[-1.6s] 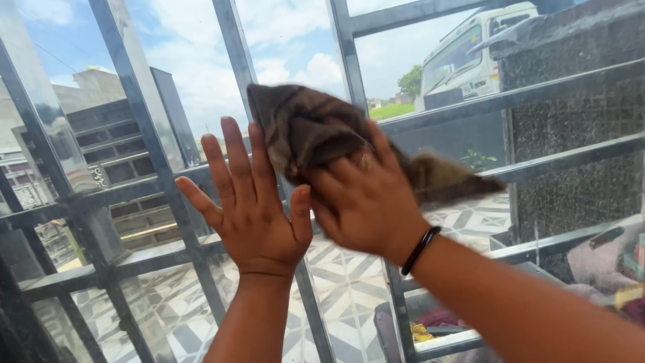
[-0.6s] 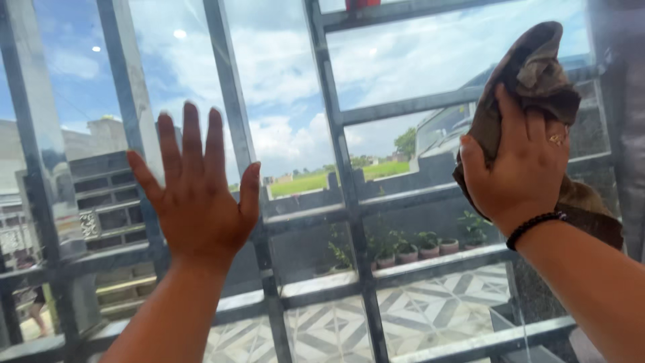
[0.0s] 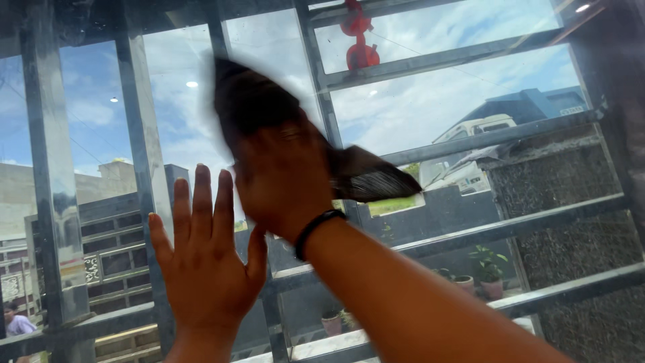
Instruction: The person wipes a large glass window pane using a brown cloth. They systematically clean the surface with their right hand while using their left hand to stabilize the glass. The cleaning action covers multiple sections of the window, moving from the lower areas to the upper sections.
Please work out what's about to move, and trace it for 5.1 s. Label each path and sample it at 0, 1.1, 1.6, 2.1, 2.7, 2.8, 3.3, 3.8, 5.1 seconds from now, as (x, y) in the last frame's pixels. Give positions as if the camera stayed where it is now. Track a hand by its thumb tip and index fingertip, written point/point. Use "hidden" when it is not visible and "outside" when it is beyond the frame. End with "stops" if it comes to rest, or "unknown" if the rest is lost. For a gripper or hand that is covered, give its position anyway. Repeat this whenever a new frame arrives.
brown cloth: (282, 126) (274, 113) (447, 44) (319, 99) (560, 63) (558, 74) (335, 111) outside (559, 232)
left hand: (258, 224)/(224, 173) (245, 220)/(209, 171) (246, 222)/(217, 175) (252, 221)/(219, 174) (250, 222)/(216, 174) (250, 221)/(217, 173) (252, 225)/(220, 180) (249, 224)/(217, 180) (309, 251)/(292, 191)
right hand: (246, 161)/(244, 127) (258, 152)/(252, 128) (372, 27)/(373, 1) (285, 119)/(289, 89) (535, 39)/(550, 20) (530, 63)/(557, 40) (302, 145)/(292, 103) (598, 102)/(637, 73) (494, 227)/(537, 200)

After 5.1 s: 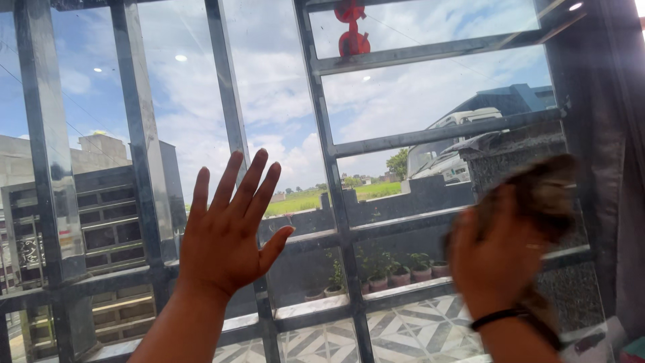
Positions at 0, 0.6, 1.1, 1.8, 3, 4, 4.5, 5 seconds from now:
brown cloth: (524, 217) (385, 166) (581, 247) (414, 150) (546, 92) (225, 190) (222, 185) (55, 206)
left hand: (290, 224)/(276, 166) (292, 227)/(279, 170) (292, 222)/(277, 167) (284, 220)/(278, 169) (273, 212)/(249, 159) (260, 236)/(208, 147) (273, 205)/(212, 151) (114, 230)/(46, 165)
right hand: (467, 211)/(508, 187) (360, 209)/(361, 171) (535, 230)/(583, 215) (378, 191)/(386, 148) (492, 100)/(512, 63) (235, 189)/(221, 156) (271, 144)/(268, 122) (175, 165)/(217, 117)

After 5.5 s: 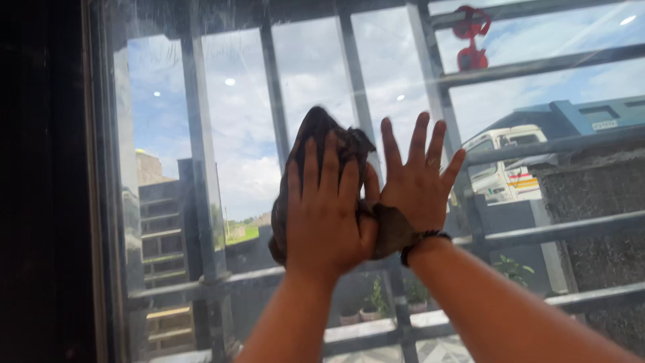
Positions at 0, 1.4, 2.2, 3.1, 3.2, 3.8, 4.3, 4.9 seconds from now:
brown cloth: (328, 182) (207, 215) (345, 173) (288, 135) (364, 122) (153, 159) (234, 138) (364, 111)
left hand: (364, 206)/(351, 157) (237, 226)/(208, 189) (385, 190)/(376, 147) (334, 134)/(296, 103) (389, 128)/(366, 94) (190, 144)/(158, 111) (268, 116)/(225, 97) (301, 88)/(346, 85)
right hand: (368, 162)/(388, 118) (371, 164)/(393, 121) (400, 155)/(404, 125) (384, 173)/(401, 135) (386, 178)/(401, 133) (387, 176)/(414, 132) (385, 170)/(416, 131) (336, 180)/(353, 110)

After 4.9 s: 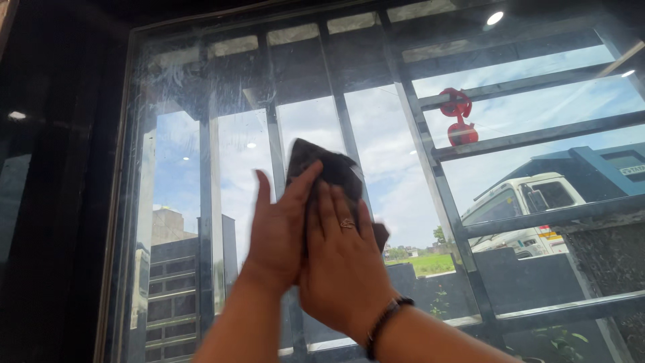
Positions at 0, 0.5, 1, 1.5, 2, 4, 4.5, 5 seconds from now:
brown cloth: (328, 192) (445, 122) (523, 143) (346, 179) (561, 130) outside (531, 148) outside
left hand: (267, 174)/(313, 167) (280, 204)/(250, 180) (293, 206)/(254, 178) (308, 206)/(273, 175) (391, 196)/(360, 160) (405, 193)/(383, 154) stops
right hand: (300, 257)/(315, 192) (434, 160)/(425, 144) (465, 151)/(498, 124) (335, 210)/(316, 178) (522, 153)/(541, 115) outside (509, 184)/(498, 147) (639, 197)/outside

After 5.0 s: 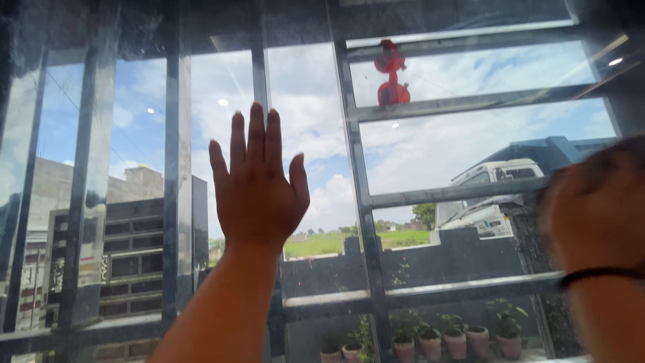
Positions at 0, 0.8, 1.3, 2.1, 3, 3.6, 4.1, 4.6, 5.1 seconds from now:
brown cloth: (600, 176) (636, 139) (430, 200) (629, 227) (601, 102) (375, 160) (510, 117) (343, 104) (569, 111)
left hand: (296, 156)/(271, 113) (296, 159)/(269, 117) (299, 159)/(272, 117) (298, 160)/(273, 115) (317, 163)/(268, 115) (311, 171)/(267, 120) (307, 170)/(267, 122) (301, 172)/(272, 120) (300, 170)/(269, 123)
right hand: (537, 175)/(581, 148) (591, 119)/(617, 79) (387, 233)/(410, 194) (563, 197)/(604, 161) (558, 118)/(588, 75) (339, 202)/(350, 158) (459, 147)/(479, 98) (309, 142)/(310, 102) (509, 120)/(546, 82)

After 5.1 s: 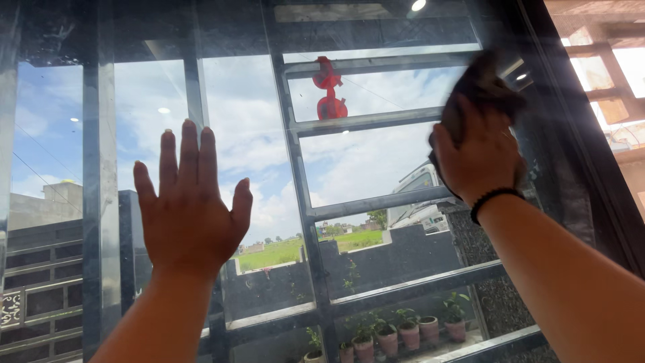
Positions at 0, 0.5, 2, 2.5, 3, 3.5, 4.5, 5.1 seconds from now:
brown cloth: (479, 121) (265, 119) (507, 180) (426, 219) (436, 214) (477, 250) (514, 240) (386, 196)
left hand: (238, 181)/(202, 133) (219, 177)/(202, 123) (249, 190)/(220, 145) (291, 260)/(248, 214) (288, 262)/(249, 216) (290, 261)/(247, 214) (296, 268)/(249, 222) (295, 265)/(254, 219)
right hand: (432, 129)/(460, 95) (248, 154)/(236, 109) (468, 198)/(488, 162) (385, 253)/(402, 235) (410, 258)/(410, 220) (425, 263)/(451, 230) (470, 237)/(493, 206) (366, 248)/(366, 205)

